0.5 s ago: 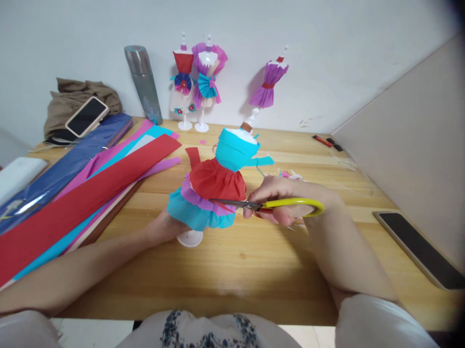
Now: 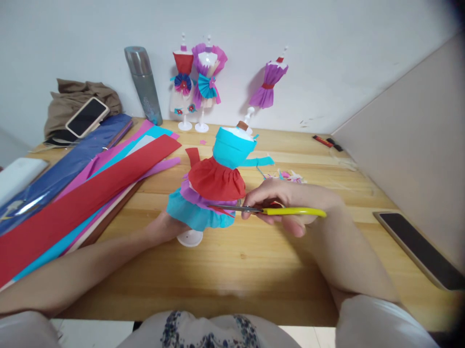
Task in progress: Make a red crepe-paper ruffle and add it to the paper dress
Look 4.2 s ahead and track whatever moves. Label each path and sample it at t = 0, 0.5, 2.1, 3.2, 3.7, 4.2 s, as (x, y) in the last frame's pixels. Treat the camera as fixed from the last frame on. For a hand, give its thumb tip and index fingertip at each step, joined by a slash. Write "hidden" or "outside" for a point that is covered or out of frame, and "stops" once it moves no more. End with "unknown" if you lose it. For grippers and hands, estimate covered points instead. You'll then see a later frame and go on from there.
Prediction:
mini mannequin in tiered turquoise, red and purple paper dress: (207, 175) (196, 165) (192, 162) (199, 167) stops
scissors with red and yellow handles: (260, 210) (276, 195) (265, 176) (280, 172) (246, 179) (242, 189)
right hand: (291, 243)/(247, 223) (292, 212)/(260, 206) (266, 176)/(264, 178) (274, 191)/(250, 173) (237, 185)/(228, 164) (237, 197)/(223, 177)

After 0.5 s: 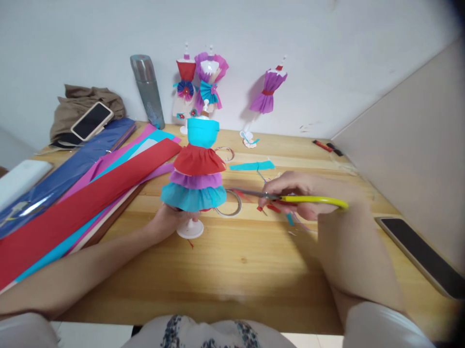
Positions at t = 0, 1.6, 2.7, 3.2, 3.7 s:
scissors with red and yellow handles: (276, 198) (265, 179) (280, 176) (247, 182) (243, 192)
right hand: (292, 215)/(261, 209) (267, 180)/(265, 181) (275, 194)/(251, 176) (238, 188)/(229, 168) (238, 200)/(224, 180)

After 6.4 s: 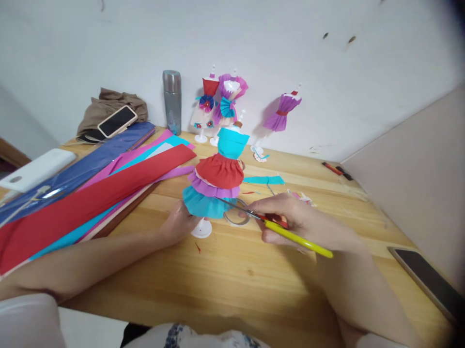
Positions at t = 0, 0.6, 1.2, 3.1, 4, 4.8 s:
mini mannequin in tiered turquoise, red and purple paper dress: (222, 178) (223, 177) (217, 174) (243, 207) (225, 156) (206, 149)
scissors with red and yellow handles: (262, 219) (279, 214) (263, 185) (319, 153) (292, 161) (267, 174)
right hand: (252, 238)/(264, 236) (277, 235)/(258, 221) (264, 186)/(253, 166) (298, 157)/(297, 147) (274, 164)/(276, 154) (247, 176)/(254, 169)

